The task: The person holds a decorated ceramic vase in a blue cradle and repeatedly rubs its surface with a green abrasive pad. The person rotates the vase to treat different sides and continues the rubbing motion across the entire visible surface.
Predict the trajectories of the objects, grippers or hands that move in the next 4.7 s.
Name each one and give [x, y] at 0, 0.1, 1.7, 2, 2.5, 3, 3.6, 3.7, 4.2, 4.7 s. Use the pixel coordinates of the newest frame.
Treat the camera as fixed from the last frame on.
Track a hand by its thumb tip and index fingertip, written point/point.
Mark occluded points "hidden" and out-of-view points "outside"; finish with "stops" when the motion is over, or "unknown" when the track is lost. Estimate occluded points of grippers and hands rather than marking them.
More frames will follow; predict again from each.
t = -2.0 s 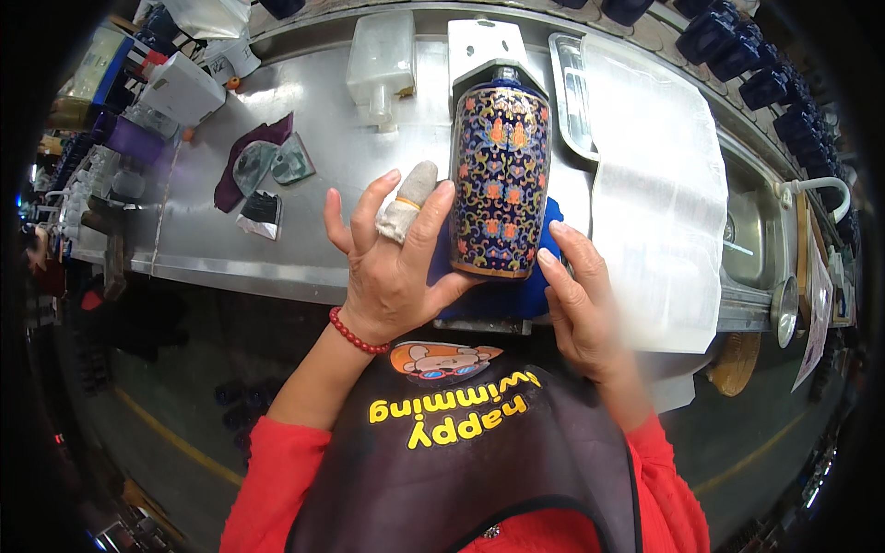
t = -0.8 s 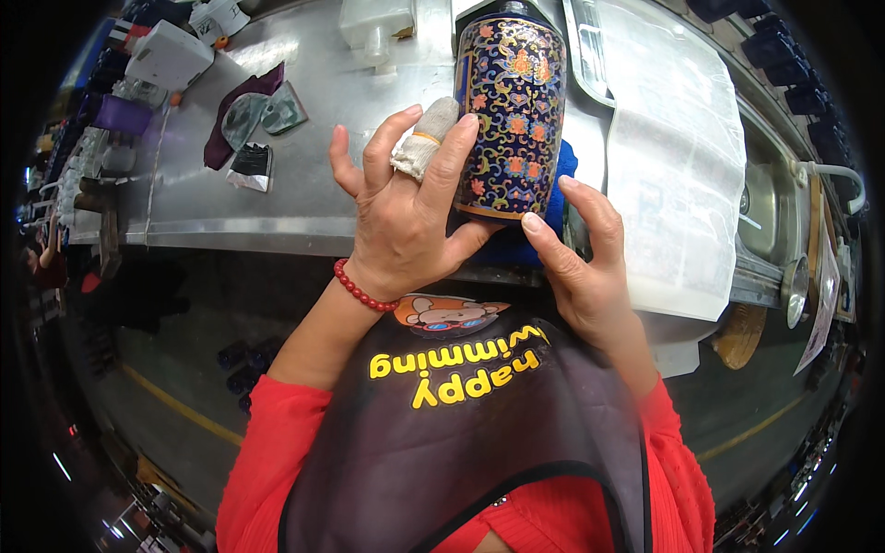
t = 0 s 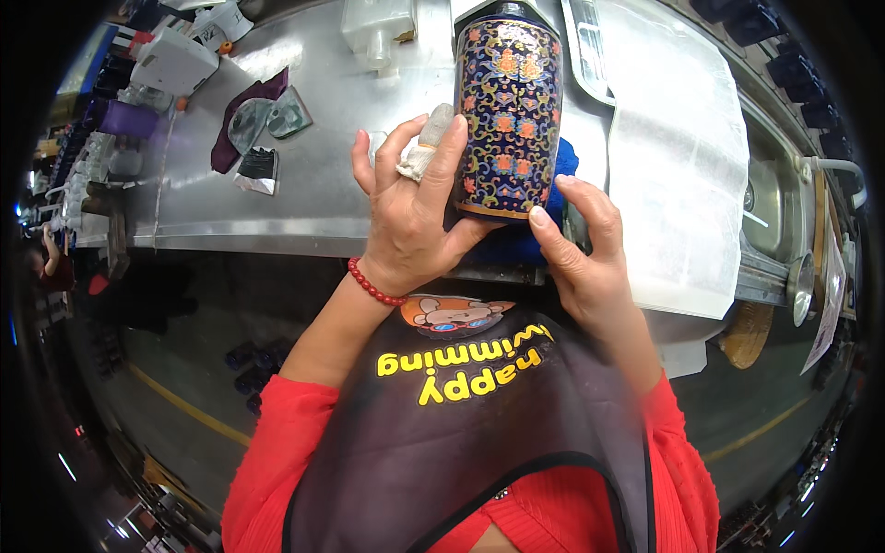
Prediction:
left hand: [503, 219]/[464, 120] [502, 222]/[458, 121] [552, 166]/[492, 39] unknown
right hand: [551, 243]/[524, 212] [548, 244]/[521, 215] [536, 118]/[533, 42] [531, 109]/[523, 39] [531, 107]/[524, 35] [540, 113]/[546, 41] [536, 106]/[529, 40] [535, 106]/[529, 39] [537, 135]/[529, 60] [535, 177]/[526, 101]

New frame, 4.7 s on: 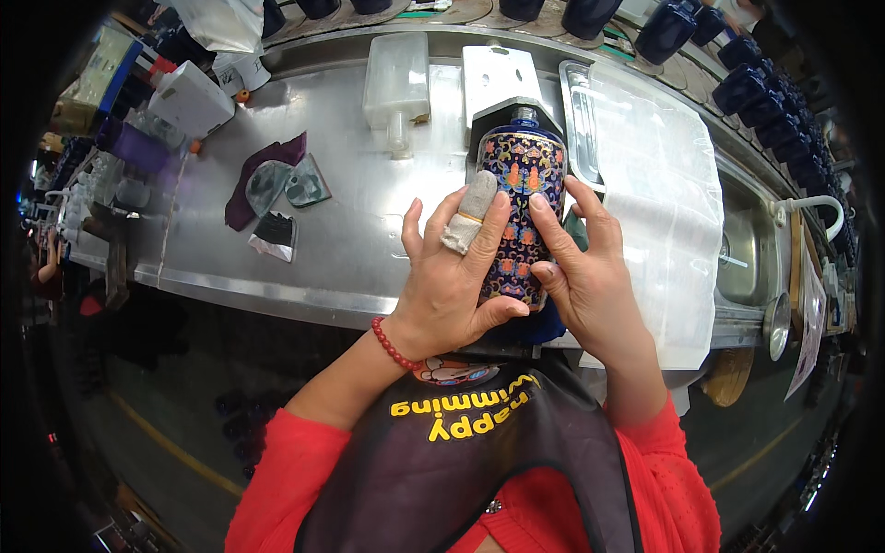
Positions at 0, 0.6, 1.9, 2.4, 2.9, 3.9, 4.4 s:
green abrasive pad: [575, 228] [575, 228] [575, 228] [575, 228] [575, 228] [595, 240] [615, 225]
left hand: [533, 321]/[504, 198] [523, 328]/[502, 218] [512, 324]/[502, 212] [520, 303]/[503, 196] [519, 308]/[505, 201] [500, 213]/[492, 172] [495, 208]/[493, 165]
right hand: [535, 267]/[532, 203] [535, 288]/[533, 226] [533, 295]/[542, 225] [531, 269]/[531, 204] [535, 267]/[534, 203] [562, 257]/[581, 193] [605, 218]/[621, 198]

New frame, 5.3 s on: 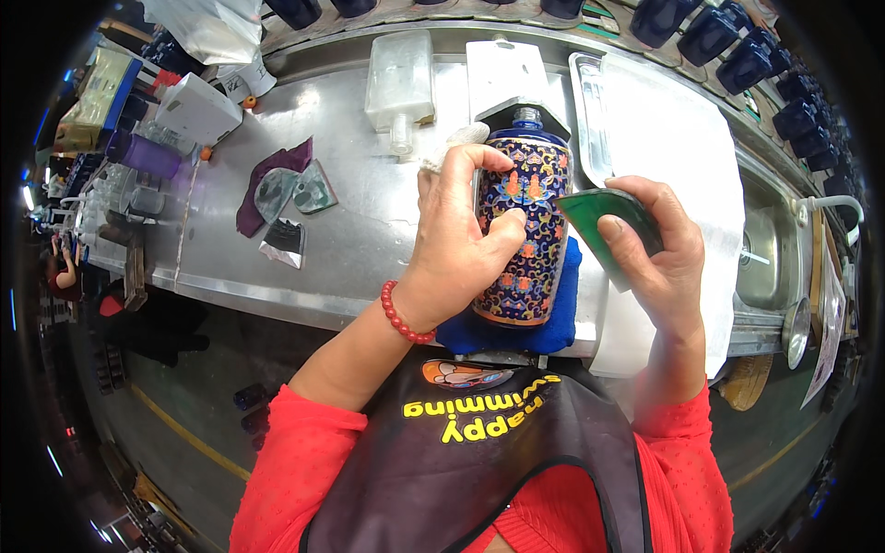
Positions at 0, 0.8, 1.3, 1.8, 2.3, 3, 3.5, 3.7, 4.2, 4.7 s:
green abrasive pad: [608, 232] [602, 235] [586, 231] [580, 239] [593, 240] [588, 235] [590, 235] [591, 236] [598, 227] [586, 228]
left hand: [511, 218]/[499, 163] [518, 221]/[504, 163] [510, 220]/[501, 167] [501, 222]/[497, 177] [494, 224]/[485, 186] [495, 231]/[486, 193] [527, 224]/[495, 168] [513, 215]/[486, 165] stops
right hand: [600, 222]/[608, 188] [588, 246]/[589, 217] [592, 250]/[587, 222] [595, 254]/[589, 229] [593, 233]/[592, 211] [590, 222]/[587, 206] [592, 220]/[589, 204] [591, 223]/[591, 207] [601, 218]/[604, 199] [589, 218]/[594, 199]

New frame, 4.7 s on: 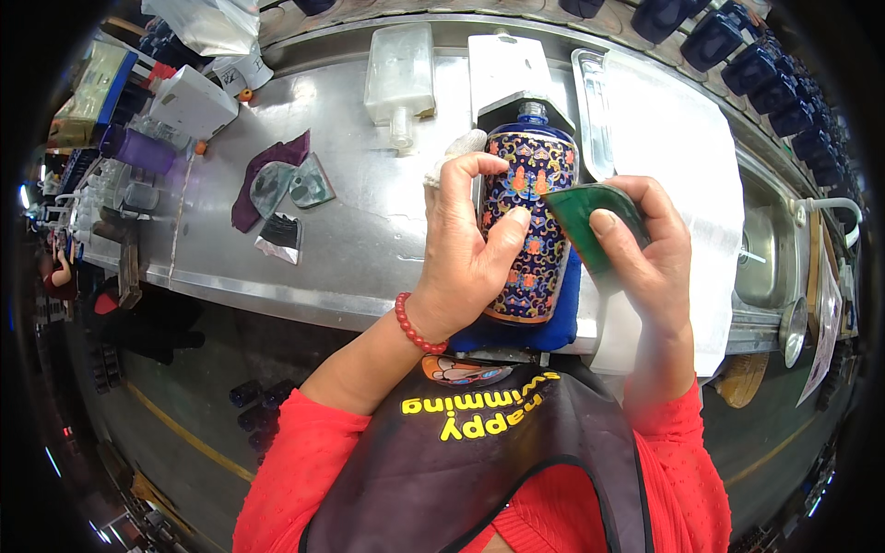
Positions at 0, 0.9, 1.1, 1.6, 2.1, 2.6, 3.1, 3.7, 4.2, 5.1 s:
green abrasive pad: [595, 225] [580, 239] [580, 239] [580, 239] [580, 239] [580, 239] [580, 239] hidden hidden [585, 267]
left hand: [516, 218]/[492, 165] [512, 210]/[485, 159] [515, 217]/[484, 160] [514, 218]/[484, 159] [516, 225]/[486, 156] [515, 231]/[483, 162] [530, 229]/[484, 151] [516, 215]/[484, 147] [515, 220]/[485, 136] [522, 225]/[491, 135]
right hand: [594, 215]/[598, 195] [554, 271]/[541, 216] [546, 274]/[540, 215] [542, 271]/[537, 208] [540, 271]/[535, 209] [538, 282]/[538, 221] [538, 291]/[542, 224] [536, 290]/[559, 215] [536, 290]/[559, 217] [576, 275]/[594, 251]

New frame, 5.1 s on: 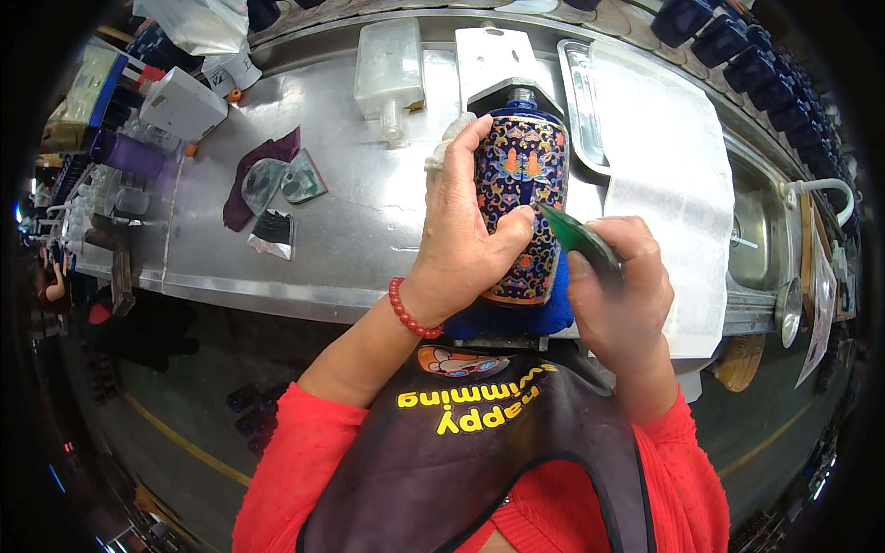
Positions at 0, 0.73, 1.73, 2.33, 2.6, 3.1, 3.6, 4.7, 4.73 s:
green abrasive pad: [581, 242] [579, 242] [556, 250] [566, 245] [587, 247] [597, 251] [598, 287] [602, 280] [600, 277]
left hand: [515, 210]/[481, 122] [517, 214]/[484, 125] [506, 208]/[480, 137] [504, 209]/[480, 138] [501, 212]/[477, 148] [497, 236]/[473, 171] [483, 271]/[463, 220] [510, 274]/[476, 227] [511, 273]/[478, 226]
right hand: [571, 255]/[589, 229] [572, 256]/[575, 222] [570, 280]/[558, 244] [572, 274]/[564, 238] [576, 260]/[578, 220] [584, 241]/[587, 220] [590, 261]/[587, 241] [610, 247]/[600, 228] [606, 243]/[596, 224]

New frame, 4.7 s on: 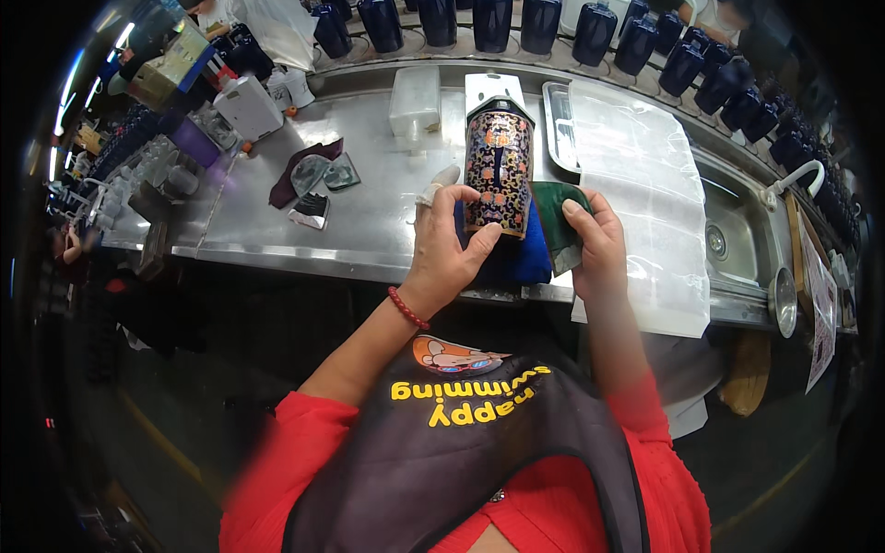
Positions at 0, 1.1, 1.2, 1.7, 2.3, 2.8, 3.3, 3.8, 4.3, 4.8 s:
green abrasive pad: [561, 220] [544, 204] [540, 204] [544, 205] [544, 208] [538, 206] [540, 206] [546, 205] [547, 205] [555, 201]
left hand: [495, 229]/[470, 194] [501, 213]/[475, 177] [502, 213]/[476, 175] [512, 220]/[498, 179] [504, 220]/[498, 174] [496, 212]/[490, 165] [502, 191]/[487, 168] [502, 180]/[489, 168] [499, 181]/[487, 170] [495, 166]/[472, 155]
right hand: [568, 202]/[561, 193] [545, 190]/[544, 177] [543, 189]/[542, 175] [546, 192]/[547, 176] [545, 194]/[545, 179] [539, 194]/[541, 177] [543, 195]/[545, 177] [548, 194]/[550, 176] [548, 196]/[550, 178] [555, 197]/[559, 172]

